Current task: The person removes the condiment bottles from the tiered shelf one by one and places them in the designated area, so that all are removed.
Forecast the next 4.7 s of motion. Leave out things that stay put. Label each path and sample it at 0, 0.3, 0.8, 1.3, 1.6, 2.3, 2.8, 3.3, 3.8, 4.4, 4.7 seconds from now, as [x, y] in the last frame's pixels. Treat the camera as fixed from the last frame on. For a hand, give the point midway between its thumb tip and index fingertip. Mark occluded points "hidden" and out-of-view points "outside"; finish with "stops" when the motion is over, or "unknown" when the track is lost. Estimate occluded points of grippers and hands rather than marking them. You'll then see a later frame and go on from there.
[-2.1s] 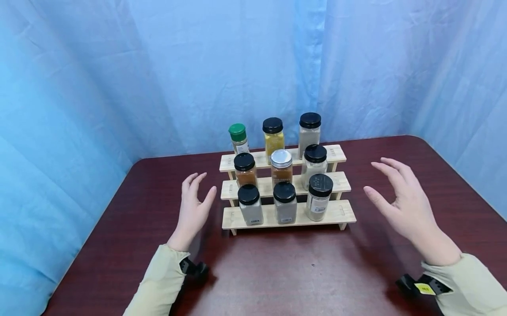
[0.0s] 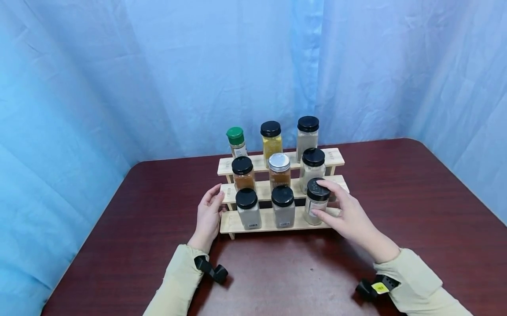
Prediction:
round black-lidded spice jar with white label: [317, 201] [317, 202] [318, 201] [332, 197] [352, 194] [376, 184] [369, 179] [360, 172] [357, 169] stops
right hand: [318, 196] [319, 196] [321, 197] [336, 191] [358, 190] [382, 179] [375, 174] [365, 165] [361, 162] stops

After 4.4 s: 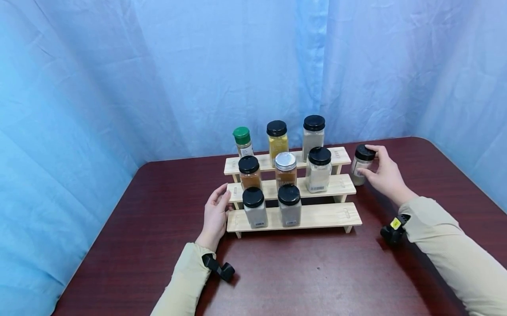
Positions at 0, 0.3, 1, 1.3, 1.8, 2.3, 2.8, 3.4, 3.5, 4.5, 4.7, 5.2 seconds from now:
right hand: [366, 158] [366, 157] [372, 153] [381, 152] [392, 163] [381, 175] [365, 184] [331, 195] [327, 196] [298, 206] stops

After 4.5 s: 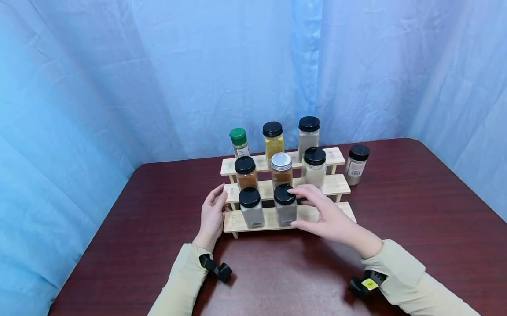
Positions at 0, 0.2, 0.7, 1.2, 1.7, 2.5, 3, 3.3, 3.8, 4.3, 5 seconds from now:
square black-lidded jar of gray spice: [285, 205] [285, 205] [285, 205] [285, 206] [287, 207] [290, 208] [315, 212] [329, 215] [345, 215] [355, 213] [373, 202]
right hand: [294, 206] [293, 206] [292, 204] [291, 203] [293, 205] [296, 207] [321, 212] [335, 214] [352, 215] [363, 213] [384, 202]

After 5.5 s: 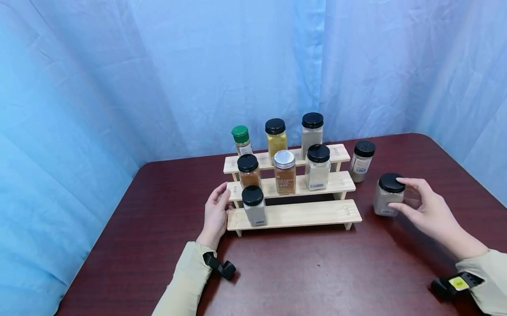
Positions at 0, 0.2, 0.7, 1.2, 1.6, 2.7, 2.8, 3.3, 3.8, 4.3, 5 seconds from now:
square black-lidded jar of gray spice: [389, 195] [393, 185] [393, 173] [393, 169] [391, 167] [385, 162] stops
right hand: [395, 192] [399, 182] [398, 169] [400, 165] [401, 163] [397, 157] [396, 158] [396, 158] [395, 157] [400, 152] [398, 159]

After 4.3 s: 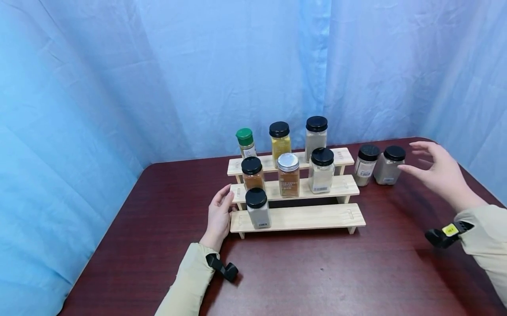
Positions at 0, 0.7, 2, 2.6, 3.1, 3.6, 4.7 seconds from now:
right hand: [405, 156] [402, 163] [358, 193] [329, 199] [306, 206] [283, 209] [263, 207]

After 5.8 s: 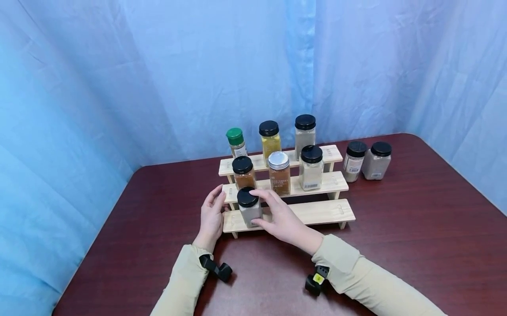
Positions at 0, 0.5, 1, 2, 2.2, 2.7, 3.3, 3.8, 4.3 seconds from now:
square black-lidded jar of off-white powder: [250, 207] [250, 208] [253, 210] [285, 217] [296, 217] [323, 212] [355, 207] [370, 200] [380, 199]
right hand: [256, 205] [256, 206] [258, 209] [291, 217] [302, 216] [330, 211] [360, 204] [376, 199] [386, 198]

